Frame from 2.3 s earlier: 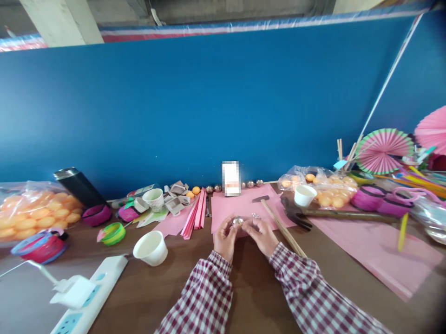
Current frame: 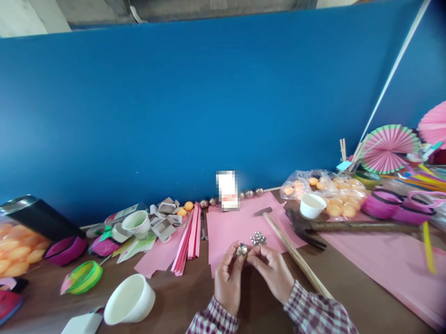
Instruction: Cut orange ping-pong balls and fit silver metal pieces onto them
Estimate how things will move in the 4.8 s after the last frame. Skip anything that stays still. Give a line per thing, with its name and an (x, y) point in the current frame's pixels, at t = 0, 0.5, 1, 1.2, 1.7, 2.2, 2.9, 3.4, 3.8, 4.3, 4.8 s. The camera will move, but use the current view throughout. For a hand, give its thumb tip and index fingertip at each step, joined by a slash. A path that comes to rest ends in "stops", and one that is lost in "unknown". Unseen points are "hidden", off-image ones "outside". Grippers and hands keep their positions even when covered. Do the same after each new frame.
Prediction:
left hand: (242, 256)/(239, 243) (243, 258)/(241, 245) (242, 258)/(236, 241) (241, 257)/(236, 242) (237, 254)/(236, 242) (233, 251)/(230, 241) (232, 251)/(232, 242) (233, 254)/(232, 240) (233, 253)/(233, 240) (241, 256)/(232, 239) (242, 256)/(234, 240)
right hand: (249, 255)/(249, 261) (250, 255)/(252, 260) (248, 252)/(245, 247) (249, 250)/(244, 245) (249, 251)/(245, 249) (251, 251)/(247, 250) (261, 251)/(259, 248) (261, 244)/(261, 250) unknown

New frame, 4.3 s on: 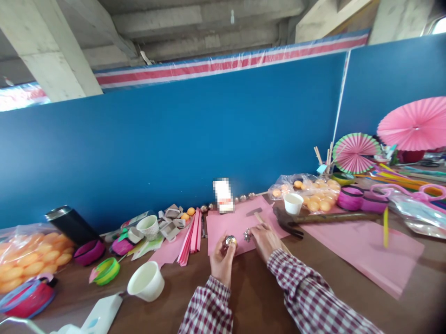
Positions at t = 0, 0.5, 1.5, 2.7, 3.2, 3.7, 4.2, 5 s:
right hand: (251, 234)/(249, 238) (250, 235)/(247, 238) (252, 232)/(250, 235) (240, 240)/(239, 242) (240, 239)/(239, 241) (240, 239)/(237, 239) (240, 239)/(237, 241) (238, 240)/(237, 243)

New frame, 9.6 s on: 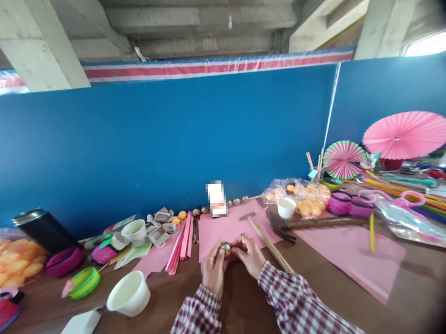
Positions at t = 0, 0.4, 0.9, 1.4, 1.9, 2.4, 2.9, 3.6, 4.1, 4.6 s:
right hand: (230, 248)/(233, 248) (230, 250)/(232, 248) (243, 235)/(241, 236) (246, 238)/(241, 238) (243, 240)/(238, 239) (235, 247)/(232, 249) stops

